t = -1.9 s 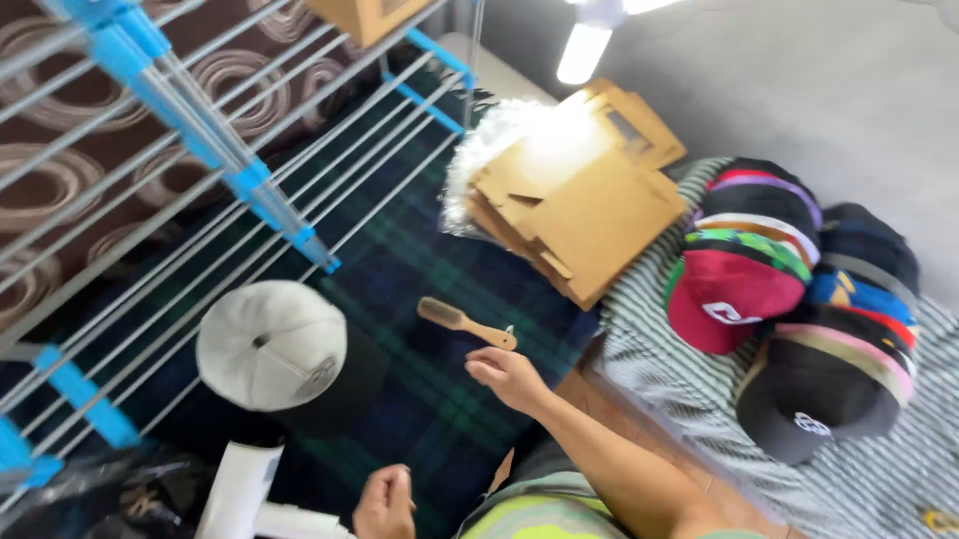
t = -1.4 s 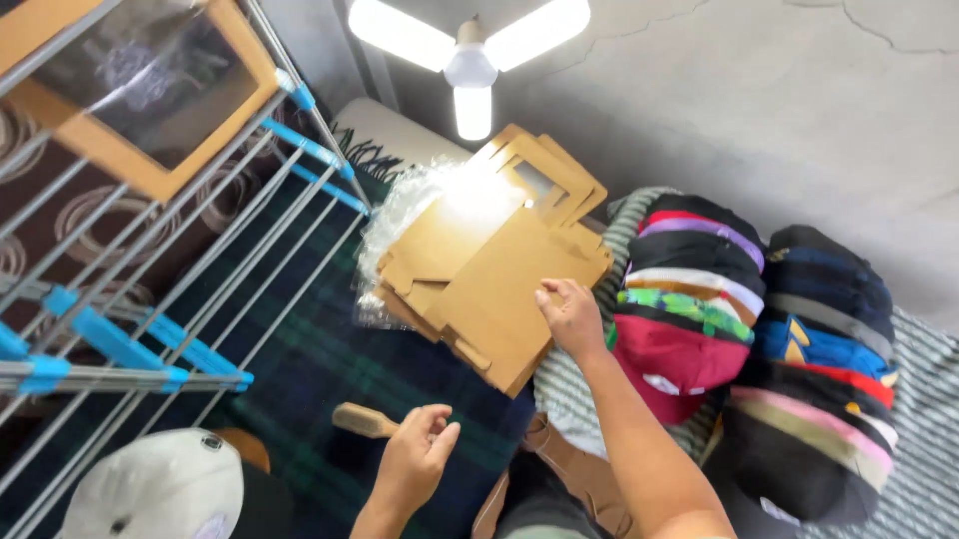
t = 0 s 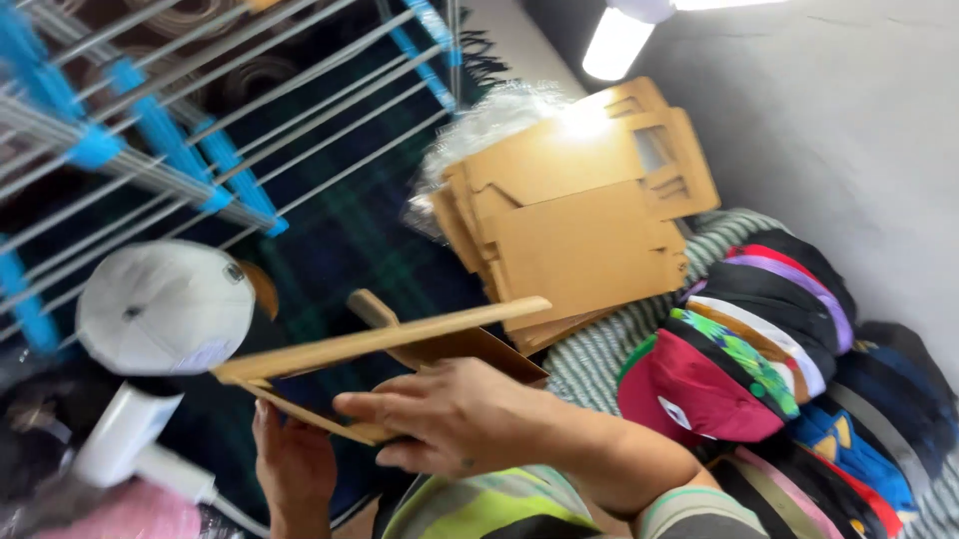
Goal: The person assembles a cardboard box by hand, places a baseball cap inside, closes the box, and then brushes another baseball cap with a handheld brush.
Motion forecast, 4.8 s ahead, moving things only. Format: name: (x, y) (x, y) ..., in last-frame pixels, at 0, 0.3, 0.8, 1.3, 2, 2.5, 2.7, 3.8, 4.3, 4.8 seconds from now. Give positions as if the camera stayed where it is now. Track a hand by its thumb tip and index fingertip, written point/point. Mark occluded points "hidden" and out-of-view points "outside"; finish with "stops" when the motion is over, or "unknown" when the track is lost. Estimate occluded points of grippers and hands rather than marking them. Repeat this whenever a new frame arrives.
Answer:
brown cardboard box with window: (382, 367) (305, 376) (268, 399) (228, 488) (242, 441) (240, 462) (188, 488) (218, 483) (233, 475) (235, 478)
left hand: (263, 403)/(271, 380) (245, 446)/(269, 426) (206, 487)/(243, 456) outside outside/(195, 514) outside/(261, 516) outside/(248, 510) (126, 538)/(82, 464) outside/(112, 474) (175, 517)/(125, 454)
right hand: (379, 456)/(338, 399) (332, 473)/(313, 432) (325, 406)/(315, 360) (368, 390)/(367, 383) (397, 372)/(386, 374) (348, 370)/(384, 315) (244, 491)/(234, 420) (276, 428)/(245, 363) (292, 411)/(247, 386) (267, 428)/(230, 409)

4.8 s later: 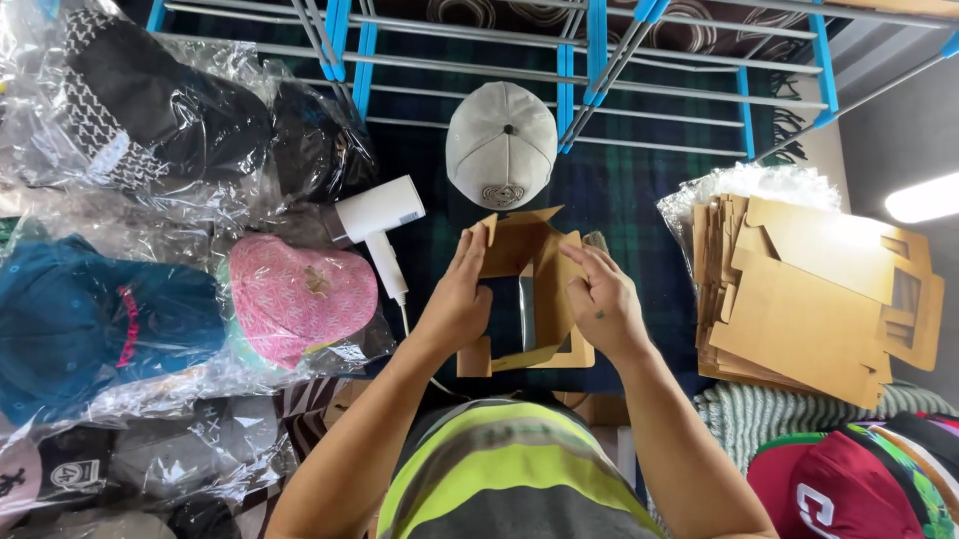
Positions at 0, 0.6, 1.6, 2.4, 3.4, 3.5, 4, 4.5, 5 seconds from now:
left hand: (479, 288)/(480, 219) (477, 291)/(473, 217) (520, 298)/(496, 238) (514, 288)/(497, 228) (512, 323)/(501, 297) (508, 318)/(493, 299) (507, 320)/(502, 295) (505, 313)/(500, 290) (517, 332)/(510, 292)
right hand: (577, 276)/(565, 244) (589, 287)/(567, 252) (533, 250)/(508, 216) (530, 250)/(524, 206) (536, 264)/(528, 200) (540, 268)/(525, 204) (530, 284)/(534, 209) (523, 319)/(516, 304) (526, 338)/(533, 287)

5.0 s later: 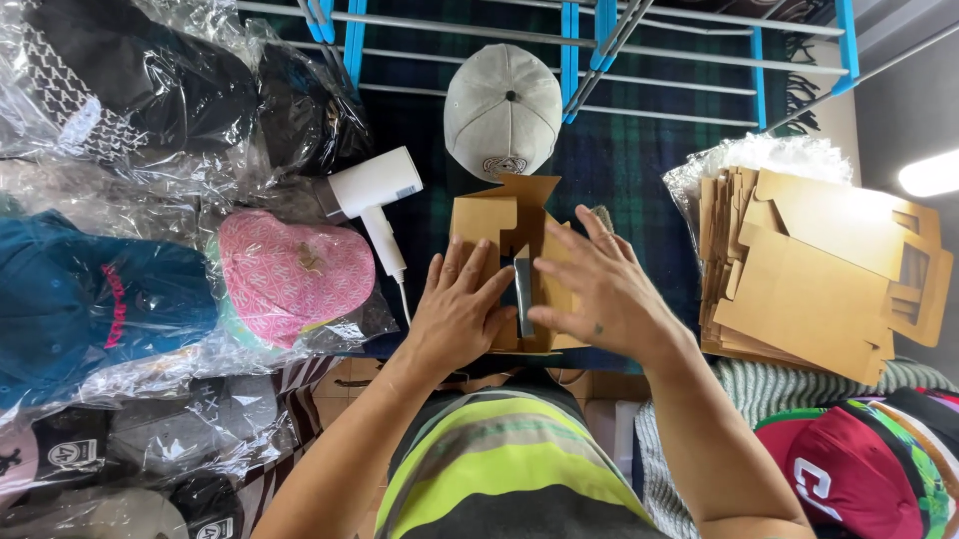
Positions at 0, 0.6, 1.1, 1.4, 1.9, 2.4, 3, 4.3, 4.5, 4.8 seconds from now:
left hand: (520, 311)/(512, 270) (522, 321)/(494, 250) (518, 312)/(480, 241) (507, 312)/(472, 233) stops
right hand: (530, 318)/(537, 265) (559, 259)/(554, 210) (532, 273)/(552, 230) (510, 283)/(530, 232) (493, 276)/(517, 216) (510, 276)/(519, 217) (507, 270)/(522, 215) (501, 268)/(534, 222) (559, 253)/(556, 207) (592, 249)/(578, 236)

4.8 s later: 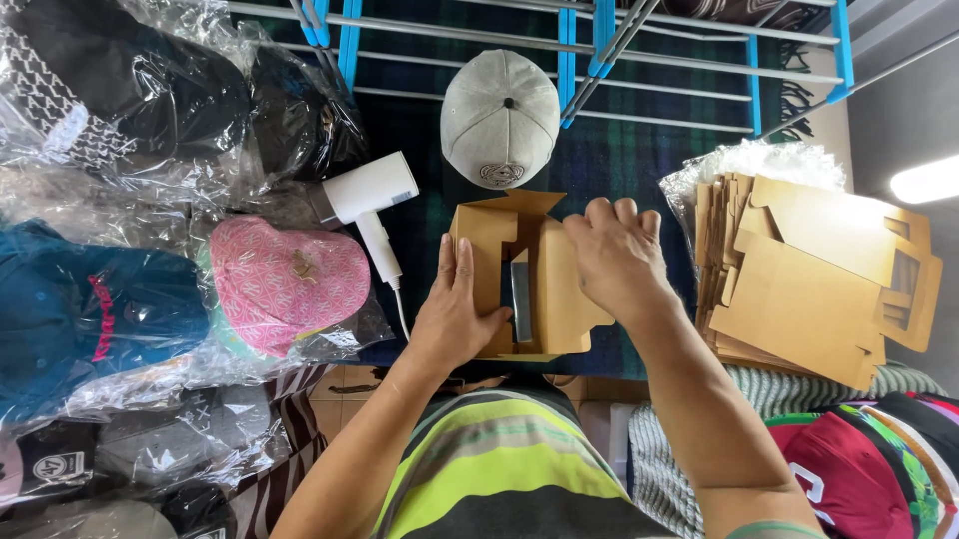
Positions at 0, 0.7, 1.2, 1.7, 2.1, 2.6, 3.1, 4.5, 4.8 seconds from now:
left hand: (511, 314)/(465, 239) (507, 310)/(457, 237) (506, 308)/(459, 235) (500, 304)/(456, 234) (499, 303)/(455, 234) (506, 303)/(457, 235) (503, 294)/(455, 230) (507, 297)/(455, 234) (511, 304)/(485, 240)
right hand: (590, 257)/(576, 243) (530, 255)/(510, 253) (532, 249)/(507, 252) (533, 250)/(512, 255) (534, 255)/(513, 256) (514, 374)/(503, 332) (526, 315)/(504, 303) (543, 291)/(545, 272) (535, 279)/(545, 241)

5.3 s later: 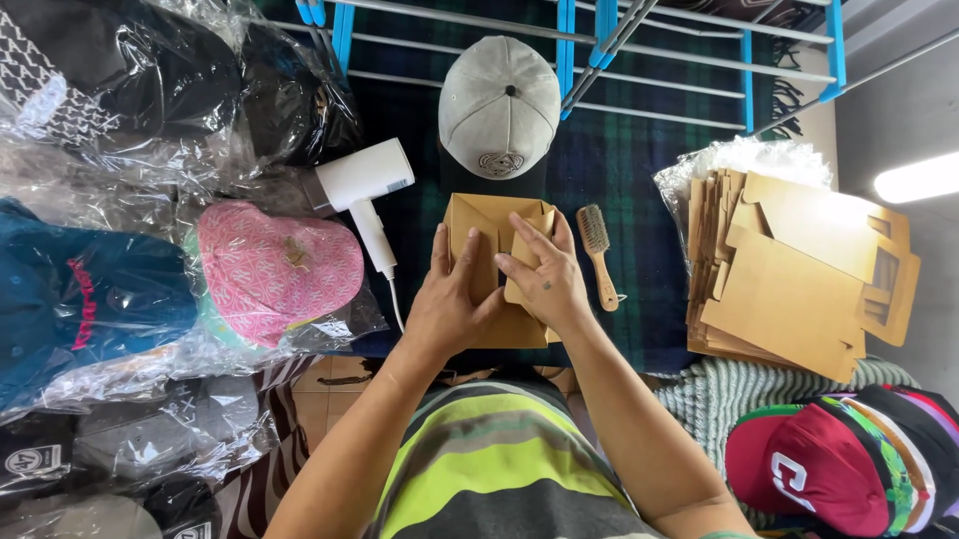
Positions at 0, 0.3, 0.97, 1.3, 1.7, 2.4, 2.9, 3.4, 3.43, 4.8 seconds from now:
brown cardboard box with window: (502, 271) (502, 271) (502, 271) (502, 272) (502, 272) (500, 275) (521, 320) (538, 239) (534, 241) (528, 230)
left hand: (508, 291)/(477, 228) (506, 294)/(475, 229) (502, 291)/(471, 226) (502, 290)/(470, 225) (499, 288)/(470, 226) (479, 267)/(443, 229) (510, 323)/(467, 271) (531, 390)/(518, 354) (529, 384)/(519, 347) (476, 255)/(440, 229)
right hand: (495, 262)/(513, 216) (503, 263)/(506, 222) (502, 266)/(514, 210) (503, 265)/(517, 210) (503, 255)/(515, 209) (523, 252)/(552, 213) (541, 287)/(548, 252) (597, 332)/(581, 273) (584, 325)/(575, 274) (587, 264)/(610, 246)

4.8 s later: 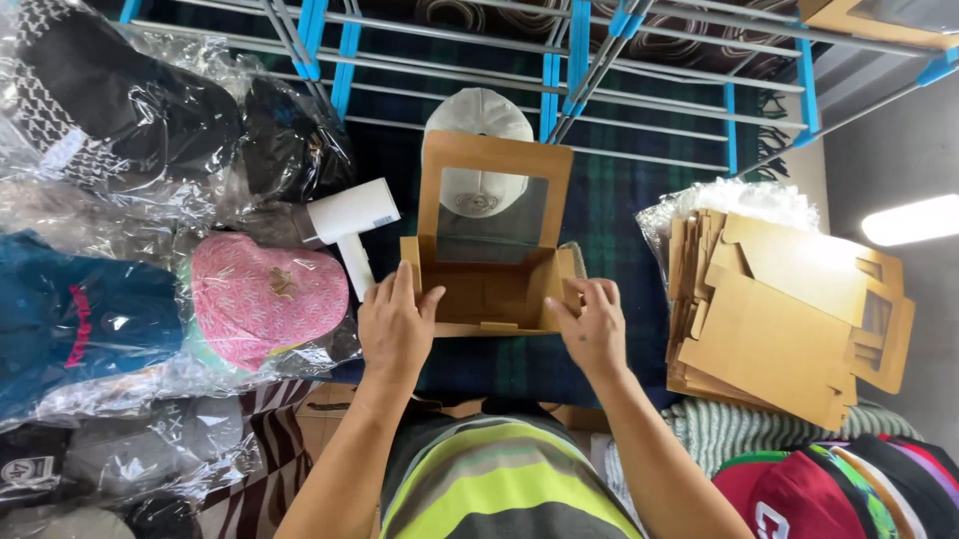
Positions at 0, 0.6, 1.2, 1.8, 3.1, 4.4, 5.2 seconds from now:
gray baseball cap with black brim: (478, 162) (478, 162) (478, 162) (476, 145) (508, 77) (481, 284) (474, 257)
left hand: (440, 288)/(406, 263) (414, 287)/(411, 274) (380, 225)/(370, 222) (424, 138)/(421, 162) (396, 92)/(364, 31) (386, 216)/(392, 229) (397, 214)/(435, 213)
right hand: (551, 300)/(573, 284) (547, 301)/(552, 300) (592, 216)/(588, 213) (534, 150)/(537, 160) (611, 71)/outside (586, 217)/(565, 211) (579, 215)/(563, 191)

